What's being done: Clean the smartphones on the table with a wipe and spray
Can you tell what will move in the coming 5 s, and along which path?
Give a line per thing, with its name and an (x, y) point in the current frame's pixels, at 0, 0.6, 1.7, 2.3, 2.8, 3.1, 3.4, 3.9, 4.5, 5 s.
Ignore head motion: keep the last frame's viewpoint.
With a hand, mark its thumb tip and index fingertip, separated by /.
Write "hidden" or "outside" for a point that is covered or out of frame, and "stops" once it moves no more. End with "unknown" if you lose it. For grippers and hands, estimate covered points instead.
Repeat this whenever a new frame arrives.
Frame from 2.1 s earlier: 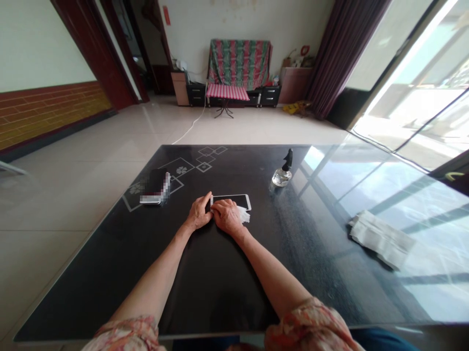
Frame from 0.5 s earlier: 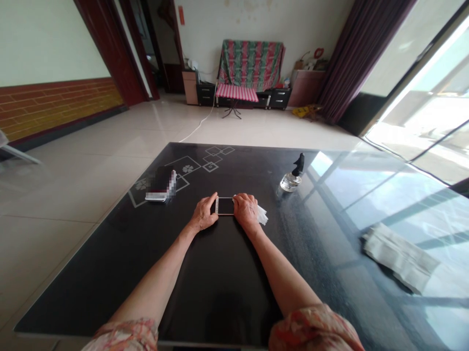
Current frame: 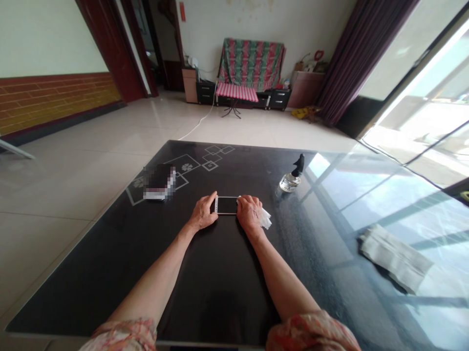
white wipe: (265, 217) (268, 217) (277, 226) (259, 221) (277, 216) (281, 226) (280, 219) (285, 232) (277, 230) (256, 223)
right hand: (239, 201)/(236, 200) (241, 202)/(238, 202) (249, 207)/(246, 207) (229, 211)/(225, 210) (250, 199)/(247, 199) (252, 209)/(248, 207) (253, 204)/(249, 202) (256, 213)/(251, 211) (247, 214)/(242, 213) (226, 216)/(221, 215)

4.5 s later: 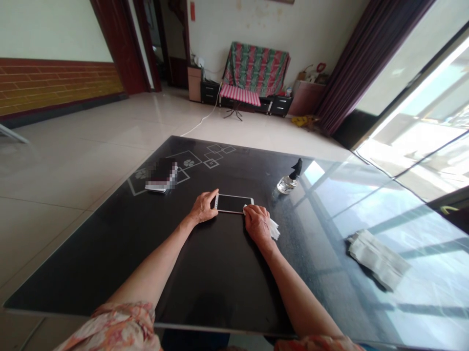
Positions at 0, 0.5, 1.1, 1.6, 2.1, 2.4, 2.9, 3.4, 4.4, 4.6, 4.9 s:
white wipe: (273, 228) (253, 220) (256, 222) (253, 221) (255, 221) (253, 221) (255, 220) (266, 225) (252, 218) (257, 218) (258, 218)
right hand: (245, 211)/(241, 210) (225, 212)/(220, 211) (228, 211)/(224, 209) (223, 213)/(216, 209) (226, 212)/(221, 210) (225, 213)/(219, 211) (228, 213)/(222, 210) (239, 209)/(235, 208) (223, 212)/(218, 210) (229, 208)/(225, 208) (231, 206)/(226, 206)

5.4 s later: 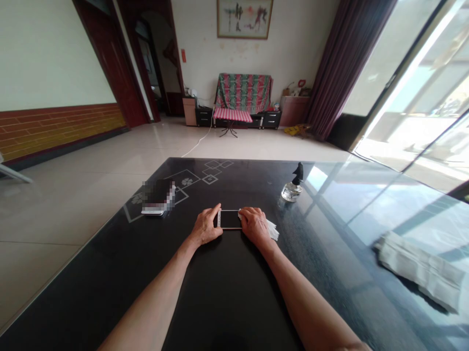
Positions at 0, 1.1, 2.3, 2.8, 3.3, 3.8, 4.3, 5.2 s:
white wipe: (272, 229) (272, 230) (279, 231) (282, 238) (279, 225) (283, 238) (283, 240) (271, 230)
right hand: (240, 216)/(236, 215) (242, 214)/(238, 212) (251, 214)/(246, 211) (254, 220)/(247, 218) (251, 211)/(246, 211) (253, 221)/(247, 219) (252, 222)/(246, 219) (243, 212)/(239, 211)

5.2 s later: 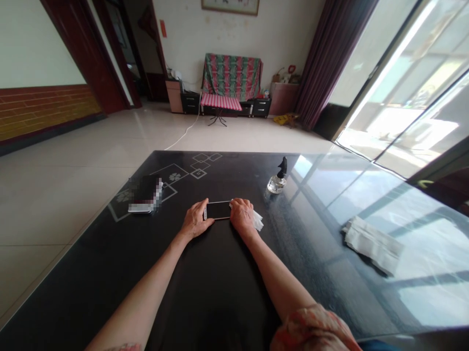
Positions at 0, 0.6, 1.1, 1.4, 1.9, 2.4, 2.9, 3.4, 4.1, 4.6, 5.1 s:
white wipe: (257, 220) (257, 220) (239, 220) (256, 220) (256, 220) (246, 221) (253, 221) (260, 220) (260, 220) (260, 223) (257, 233)
left hand: (211, 218)/(209, 200) (211, 219)/(209, 199) (209, 218)/(209, 199) (210, 218)/(208, 197) (210, 218)/(207, 198) (212, 221)/(210, 199) (213, 221)/(210, 199) (213, 221)/(209, 199) (212, 221)/(209, 199) (207, 211)/(206, 199) (202, 211)/(204, 198)
right hand: (231, 206)/(228, 204) (232, 206)/(228, 204) (213, 210)/(209, 207) (231, 207)/(227, 203) (232, 207)/(231, 203) (220, 213)/(216, 208) (226, 209)/(223, 205) (237, 204)/(234, 201) (237, 205)/(234, 201) (237, 208)/(234, 205) (230, 222)/(227, 218)

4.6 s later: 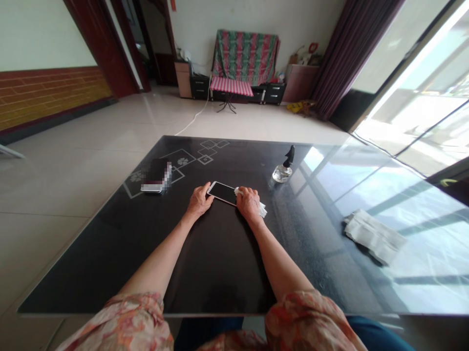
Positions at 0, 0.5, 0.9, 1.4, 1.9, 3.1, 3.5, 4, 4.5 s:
white wipe: (262, 209) (258, 217) (260, 218) (255, 207) (255, 208) (255, 214) stops
left hand: (212, 195)/(211, 183) (207, 194)/(210, 182) (218, 218)/(215, 191) (220, 208)/(215, 187) (217, 204)/(214, 187) (223, 202)/(215, 186) stops
right hand: (240, 193)/(238, 190) (233, 206)/(230, 202) (234, 206)/(231, 202) (231, 194)/(229, 190) (231, 196)/(228, 192) (233, 202)/(230, 199) stops

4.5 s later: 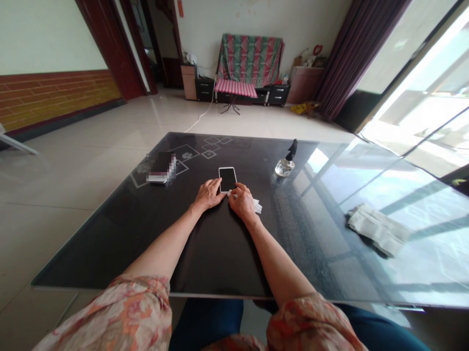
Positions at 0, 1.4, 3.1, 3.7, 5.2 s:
white smartphone with black screen: (228, 180) (232, 181) hidden (231, 181) (236, 175)
white wipe: (257, 206) (259, 206) hidden (246, 198) hidden
left hand: (225, 193)/(223, 179) (223, 193)/(226, 178) (218, 184)/(221, 177) (222, 189)/(226, 185) (229, 175)/(231, 173)
right hand: (233, 195)/(230, 194) (239, 187)/(238, 186) unknown

